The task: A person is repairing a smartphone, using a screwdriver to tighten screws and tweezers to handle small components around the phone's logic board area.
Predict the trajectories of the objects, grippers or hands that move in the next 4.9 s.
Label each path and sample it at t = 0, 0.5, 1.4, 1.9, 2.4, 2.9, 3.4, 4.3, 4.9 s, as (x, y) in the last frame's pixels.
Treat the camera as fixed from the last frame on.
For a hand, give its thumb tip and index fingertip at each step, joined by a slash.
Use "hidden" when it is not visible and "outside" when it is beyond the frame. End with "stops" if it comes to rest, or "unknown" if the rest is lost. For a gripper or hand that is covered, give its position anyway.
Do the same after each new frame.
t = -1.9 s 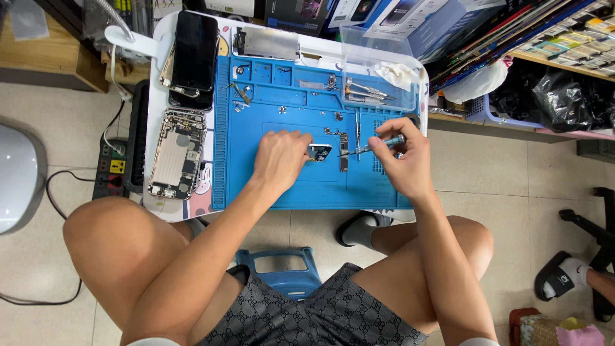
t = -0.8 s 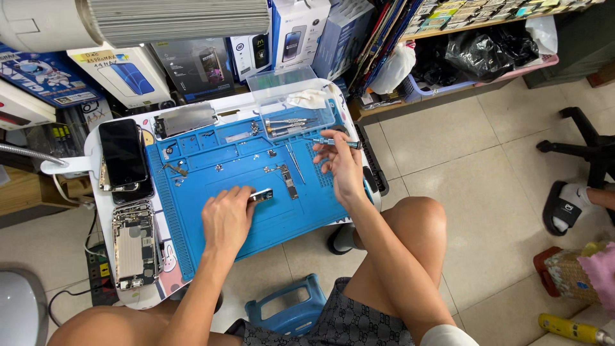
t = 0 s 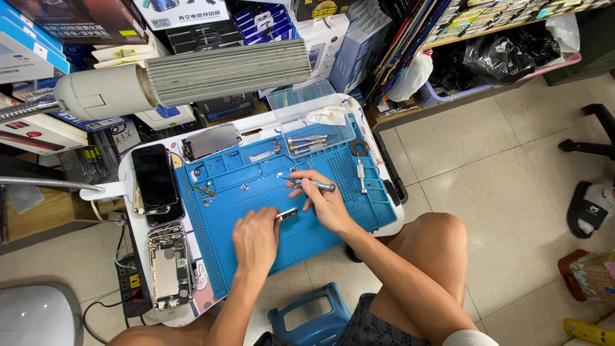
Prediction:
silver-blue precision screwdriver: (315, 185) (305, 199) (304, 200) (310, 196) (318, 198) (310, 202) (307, 199) stops
left hand: (278, 221)/(277, 219) (275, 224)/(277, 220) (275, 227)/(273, 214) (280, 224)/(284, 216) (275, 222)/(283, 217) (285, 231)/(284, 221) (260, 181)/(261, 180) (279, 159)/(277, 163) (280, 156)/(278, 161)
right hand: (303, 178)/(289, 178) (295, 195)/(281, 194) (296, 198)/(282, 197) (303, 190)/(290, 186) (311, 187)/(297, 177) (302, 197)/(289, 191) (298, 194)/(288, 189) stops

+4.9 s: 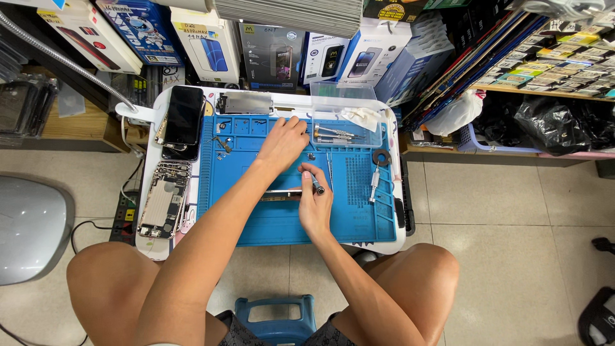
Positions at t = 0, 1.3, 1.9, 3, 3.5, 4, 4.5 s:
silver-blue precision screwdriver: (314, 183) (314, 181) (304, 187) (319, 173) (325, 172) (316, 178) (317, 178)
white-edged phone screen assembly: (285, 194) (285, 194) (271, 204) (283, 194) stops
left hand: (305, 139)/(301, 143) (297, 140)/(293, 141) (249, 164)/(249, 172) (274, 168)/(277, 173) (279, 173)/(277, 176) (279, 171)/(280, 176) (283, 175)/(284, 178)
right hand: (308, 173)/(301, 166) (306, 171)/(299, 164) (299, 177)/(293, 171) (311, 164)/(301, 165) (316, 162)/(307, 165) (311, 168)/(299, 175) (314, 168)/(301, 176)

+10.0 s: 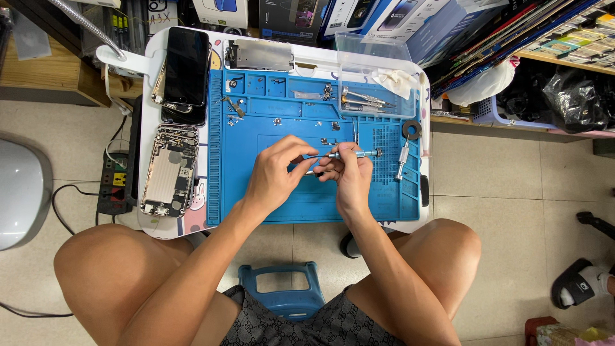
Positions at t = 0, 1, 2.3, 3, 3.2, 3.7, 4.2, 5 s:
silver-blue precision screwdriver: (351, 155) (361, 147) (327, 170) (326, 169) (325, 169) hidden hidden hidden
white-edged phone screen assembly: (309, 173) (308, 172) (301, 175) (301, 175) (301, 175) (304, 173) (303, 172) (297, 170)
left hand: (314, 157)/(317, 155) (299, 179)/(302, 175) (295, 175)/(292, 181) (296, 176)/(294, 179) (296, 176)/(295, 177) (301, 175)/(292, 179) (299, 178)/(291, 179) (284, 176)/(287, 169)
right hand: (342, 146)/(334, 153) (352, 137)/(350, 144) (313, 166)/(321, 171) (312, 165)/(319, 170) (313, 165)/(317, 170) (312, 167)/(310, 169) (300, 170)/(310, 173) (307, 157)/(314, 162)

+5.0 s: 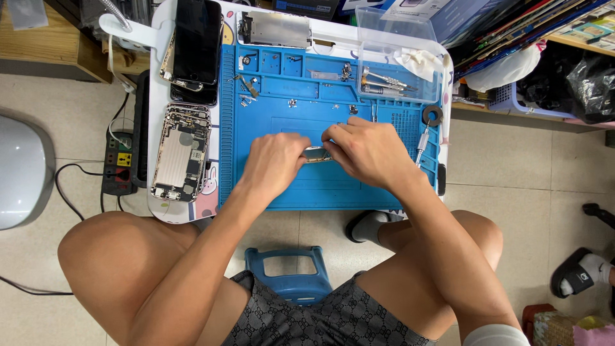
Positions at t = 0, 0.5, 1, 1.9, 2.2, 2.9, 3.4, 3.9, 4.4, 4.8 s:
right hand: (328, 141)/(334, 146) (328, 139)/(329, 139) (331, 139)/(330, 137) (333, 141)/(331, 138) (338, 146)/(332, 139) (329, 140)/(329, 137) (322, 133)/(327, 133) (331, 137)/(326, 136) (331, 139)/(329, 138) (328, 144)/(331, 145)

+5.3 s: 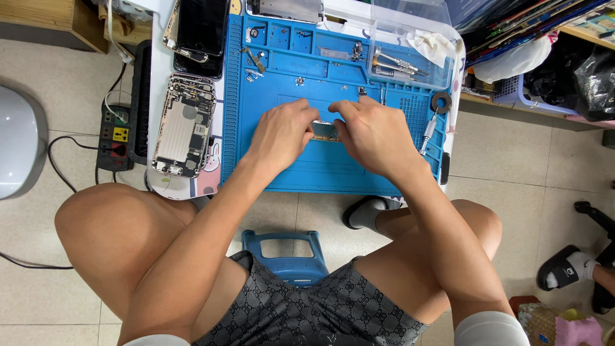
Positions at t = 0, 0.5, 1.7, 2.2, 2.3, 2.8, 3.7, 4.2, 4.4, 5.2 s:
silver-blue precision screwdriver: hidden hidden hidden hidden hidden hidden hidden (376, 144) (420, 127) (472, 124)
white-edged phone screen assembly: (322, 131) (322, 131) (321, 130) (321, 130) (321, 130) (320, 130) (323, 132) (333, 131) stops
left hand: (306, 133)/(307, 132) (308, 132)/(306, 133) (307, 132)/(306, 132) (306, 133)/(306, 133) (306, 132)/(308, 132) (306, 133)/(310, 131) (307, 135)/(310, 131) (316, 135)/(326, 124) (328, 142)/(334, 122) (327, 138)/(331, 128)
right hand: (341, 117)/(337, 111) (341, 120)/(338, 118) (343, 119)/(343, 121) (339, 121)/(339, 121) (338, 117)/(341, 118) (339, 122)/(341, 127) (343, 122)/(345, 126) (369, 142)/(366, 134) (423, 133)/(425, 114) (479, 132)/(479, 122)

